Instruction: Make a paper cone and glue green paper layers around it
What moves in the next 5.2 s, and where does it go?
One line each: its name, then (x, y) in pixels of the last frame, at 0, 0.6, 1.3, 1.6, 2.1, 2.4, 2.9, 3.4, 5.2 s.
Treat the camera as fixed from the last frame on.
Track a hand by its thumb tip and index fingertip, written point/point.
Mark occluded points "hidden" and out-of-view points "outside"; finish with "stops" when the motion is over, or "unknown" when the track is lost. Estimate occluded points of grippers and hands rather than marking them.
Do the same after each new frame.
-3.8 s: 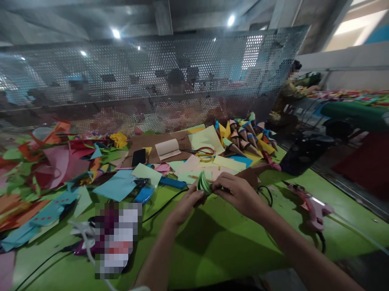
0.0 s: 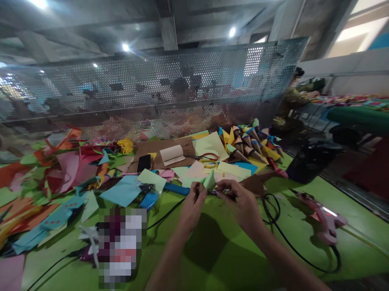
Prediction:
left hand: (205, 188)/(204, 192) (206, 189)/(204, 192) (206, 190)/(204, 192) (209, 191)/(206, 193) (211, 193)/(208, 192) (214, 194)/(209, 189) (214, 193)/(211, 190) (217, 197)/(210, 188) (210, 195)/(205, 183)
right hand: (219, 192)/(218, 186) (219, 192)/(218, 190) (219, 192)/(217, 193) (218, 193)/(220, 195) (220, 192)/(219, 194) (220, 193)/(219, 193) (220, 193)/(219, 193) (218, 194)/(218, 193) (218, 198)/(214, 195)

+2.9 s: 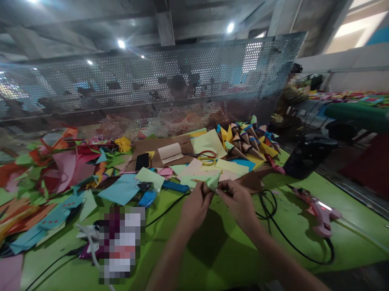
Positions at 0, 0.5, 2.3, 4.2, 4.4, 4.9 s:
green layered paper cone: (211, 184) (212, 184) (205, 183) (203, 184) (202, 184) (200, 182)
left hand: (212, 190)/(209, 187) (215, 194)/(208, 185) (208, 192)/(203, 180) unknown
right hand: (217, 189)/(217, 190) (216, 191)/(216, 190) (216, 195)/(211, 192) (217, 202)/(206, 194) stops

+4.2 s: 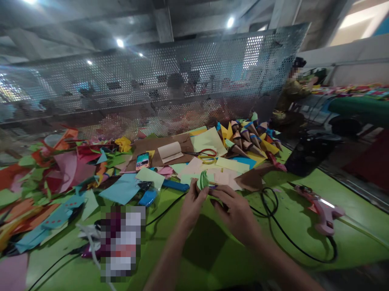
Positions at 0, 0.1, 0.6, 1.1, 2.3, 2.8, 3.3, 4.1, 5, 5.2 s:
pink hot glue gun: (323, 209) (323, 209) (323, 209) (323, 209) (323, 209) (304, 198) (289, 190) (238, 189) stops

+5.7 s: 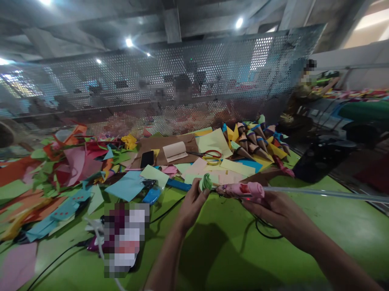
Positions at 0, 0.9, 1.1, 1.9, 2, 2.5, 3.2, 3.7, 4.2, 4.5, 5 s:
pink hot glue gun: (247, 192) (250, 192) (272, 190) (300, 203) (304, 205) (324, 214) stops

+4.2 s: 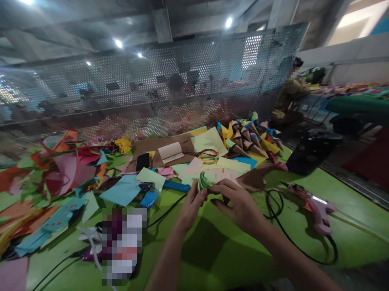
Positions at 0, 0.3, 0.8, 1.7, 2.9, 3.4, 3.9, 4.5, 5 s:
pink hot glue gun: (315, 205) (315, 205) (315, 205) (315, 205) (316, 204) (317, 205) (298, 203) (264, 199) (247, 199)
left hand: (206, 188)/(206, 181) (206, 188)/(206, 181) (206, 191)/(206, 180) (203, 188)/(207, 183) (200, 189)/(205, 188) (199, 189)/(206, 189) (203, 190)/(206, 181) stops
right hand: (216, 199)/(207, 194) (221, 192)/(216, 190) (245, 190)/(242, 190) (220, 199)/(210, 193) (305, 201)/(306, 196) (311, 208)/(325, 207) unknown

